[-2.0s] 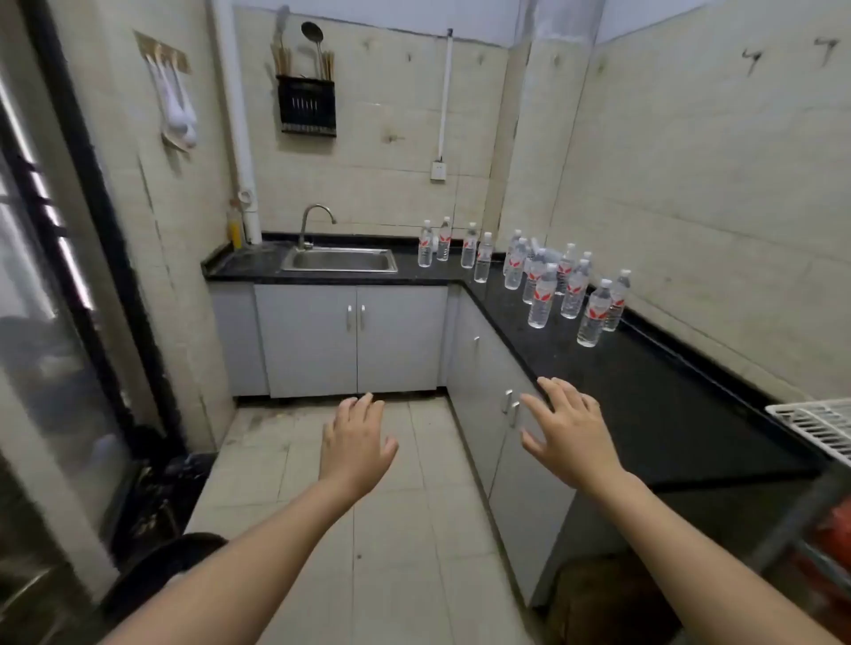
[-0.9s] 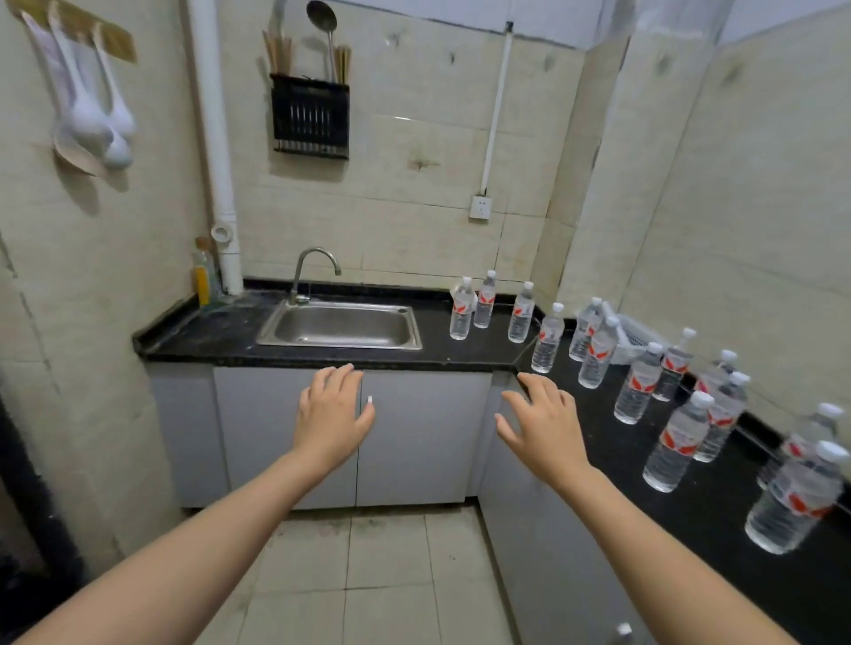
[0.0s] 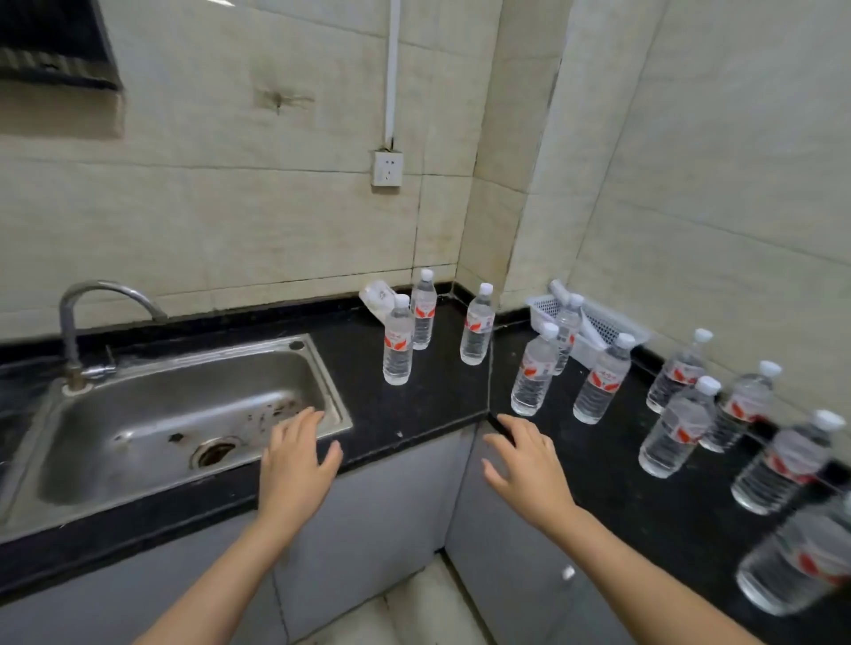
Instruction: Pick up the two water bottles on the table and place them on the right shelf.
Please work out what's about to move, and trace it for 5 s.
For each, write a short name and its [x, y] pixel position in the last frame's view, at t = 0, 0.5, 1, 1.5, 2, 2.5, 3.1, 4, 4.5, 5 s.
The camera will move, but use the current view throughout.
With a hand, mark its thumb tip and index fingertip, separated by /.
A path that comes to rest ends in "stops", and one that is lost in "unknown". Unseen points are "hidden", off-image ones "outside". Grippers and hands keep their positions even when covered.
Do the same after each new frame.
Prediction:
clear water bottle with red label: [398, 342] [398, 342] [398, 342] [401, 340] [392, 330] [397, 344] [381, 379] outside hidden hidden
clear water bottle with red label: [423, 310] [423, 310] [423, 310] [423, 310] [425, 309] [424, 312] [433, 375] outside hidden hidden
left hand: [332, 443]/[319, 413] [396, 403]/[382, 390] [385, 386]/[366, 376] [412, 350]/[395, 331] [409, 330]/[394, 335] [412, 341]/[392, 344] [396, 377]/[384, 381] outside unknown
right hand: [487, 474]/[490, 456] [474, 414]/[476, 397] [439, 377]/[440, 368] [432, 359]/[435, 352] [411, 316]/[435, 300] [413, 319]/[427, 307] [422, 390]/[438, 371] outside unknown

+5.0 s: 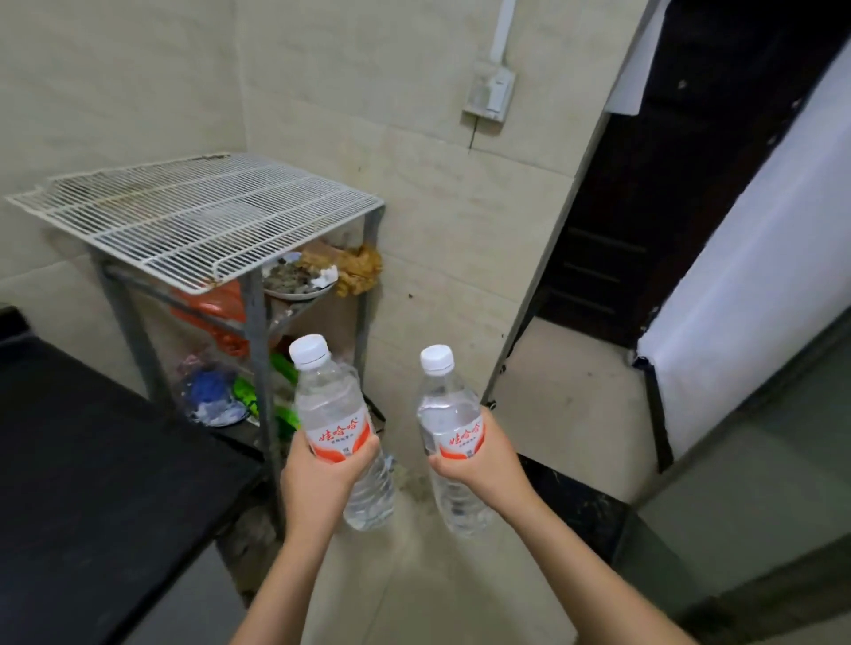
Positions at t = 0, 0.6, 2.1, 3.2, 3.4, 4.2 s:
clear water bottle with red label: [340, 432] [394, 295] [150, 96] [229, 99] stops
clear water bottle with red label: [453, 439] [462, 293] [255, 108] [247, 107] stops
left hand: [377, 444]/[341, 424] [409, 306]/[390, 295] [179, 107]/[141, 122] [244, 111]/[211, 106] [241, 111]/[208, 107] [142, 140]/[117, 139]
right hand: [426, 464]/[445, 422] [444, 310]/[459, 281] [238, 112]/[250, 99] [281, 154]/[282, 145] [275, 157]/[275, 145] [265, 174]/[258, 170]

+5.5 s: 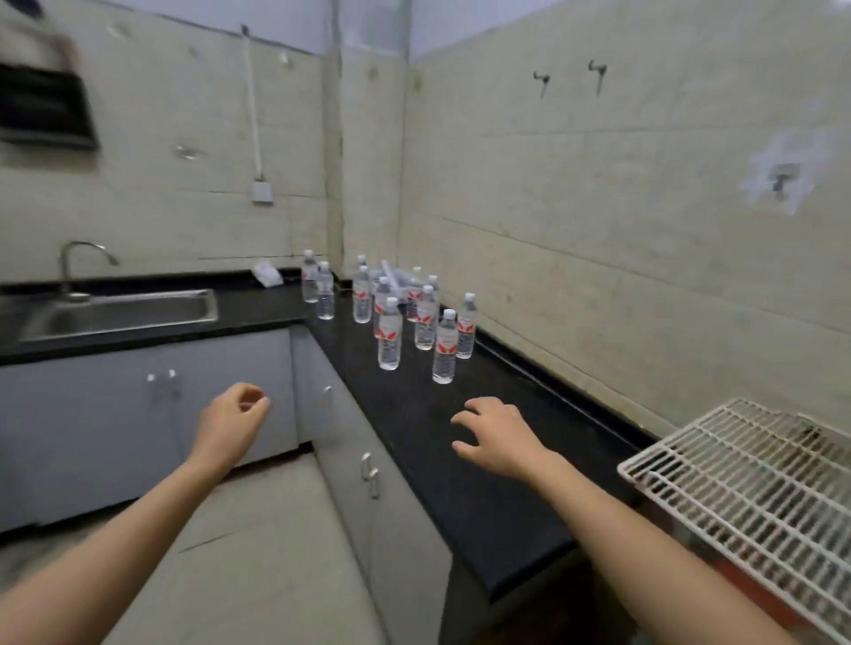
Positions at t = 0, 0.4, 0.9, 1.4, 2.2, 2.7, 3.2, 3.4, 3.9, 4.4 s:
left hand: [264, 398]/[264, 394] outside outside/[3, 430] outside [106, 321]/[108, 319] [198, 287]/[200, 286] [259, 298]/[262, 300] [282, 291]/[283, 293] [308, 277]/[302, 272] [308, 280]/[305, 275]
right hand: [451, 441]/[449, 414] [180, 484]/[188, 455] [185, 421]/[194, 404] [117, 372]/[122, 363] [175, 318]/[188, 316] [255, 302]/[263, 301] [294, 303]/[304, 301] [311, 297]/[324, 293] [313, 295]/[323, 288] [316, 286]/[333, 294]

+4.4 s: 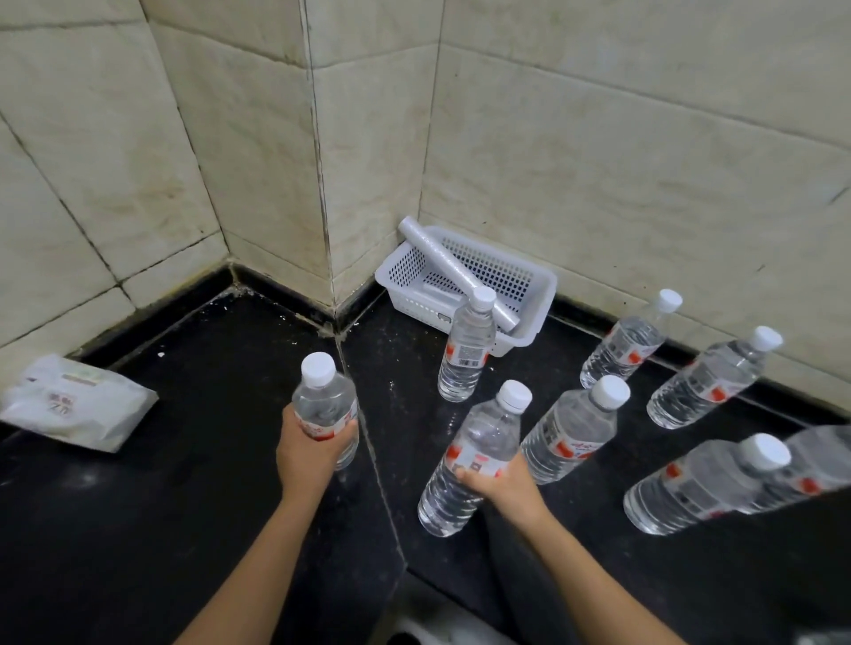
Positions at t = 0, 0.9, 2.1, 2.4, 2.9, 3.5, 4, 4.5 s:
clear water bottle with red label: [326, 414] outside hidden hidden hidden hidden hidden hidden
clear water bottle with red label: [475, 460] outside hidden hidden hidden hidden hidden hidden
left hand: [357, 425]/[314, 397] outside unknown
right hand: [454, 478]/[470, 444] outside unknown

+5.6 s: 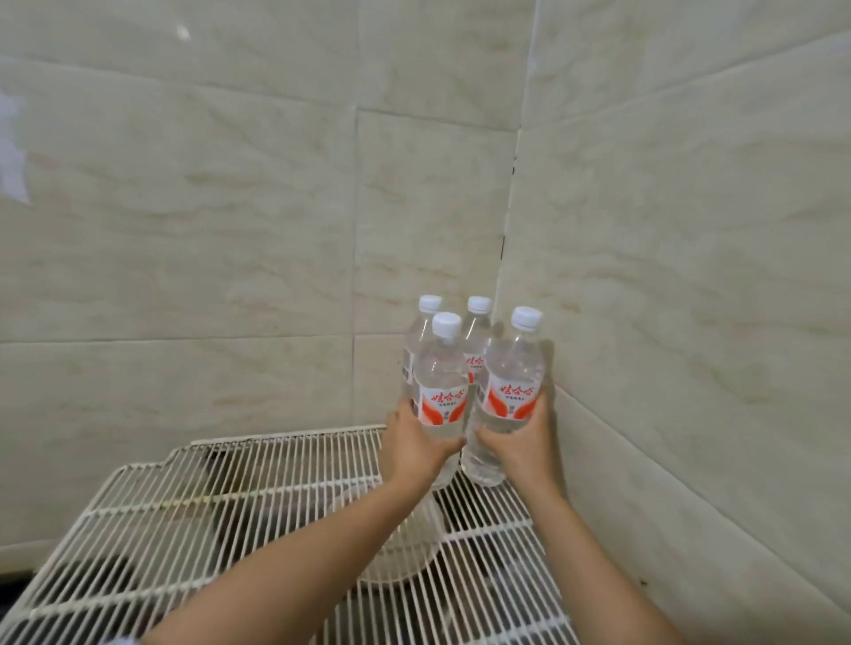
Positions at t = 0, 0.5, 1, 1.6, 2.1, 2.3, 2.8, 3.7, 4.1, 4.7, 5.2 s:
clear water bottle with red label: [507, 396] [489, 388] stops
left hand: [477, 437]/[424, 402] [464, 435]/[415, 394] [318, 467]/[291, 436] outside unknown
right hand: [465, 435]/[516, 370] [460, 430]/[501, 381] [355, 501]/[360, 439] outside unknown

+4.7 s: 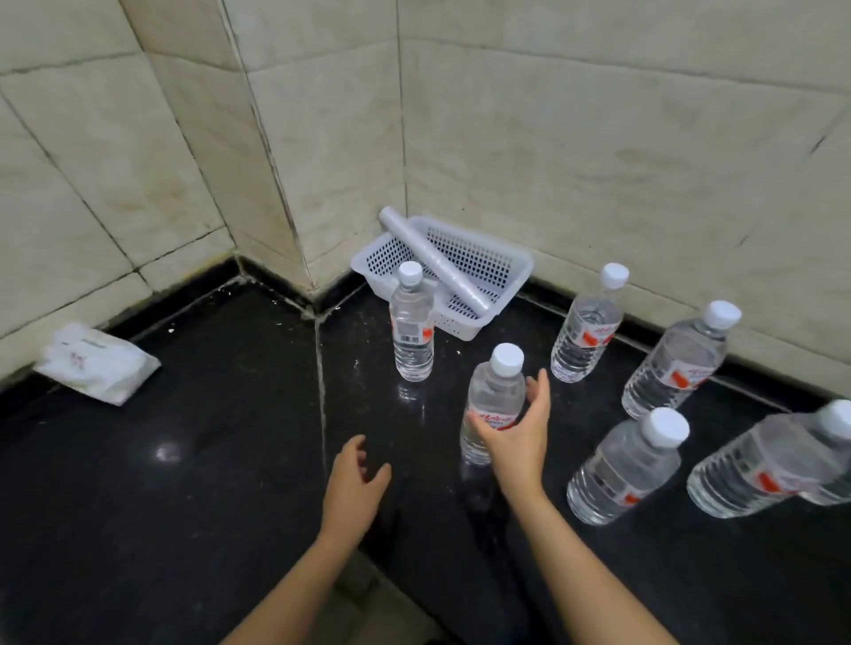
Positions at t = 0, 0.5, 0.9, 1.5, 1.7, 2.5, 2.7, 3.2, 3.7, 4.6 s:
clear water bottle with red label: [412, 323] [412, 323] [405, 348] [404, 378] [408, 397] outside outside hidden hidden hidden
clear water bottle with red label: [492, 406] [494, 396] [491, 385] [487, 411] [489, 460] hidden hidden hidden hidden hidden
left hand: [389, 465]/[363, 435] [439, 346]/[394, 297] [411, 379]/[406, 328] [401, 414]/[414, 364] [405, 436]/[417, 380] outside unknown
right hand: [464, 416]/[535, 368] [470, 401]/[507, 357] [467, 387]/[502, 345] [460, 407]/[515, 372] [459, 455]/[513, 418] unknown

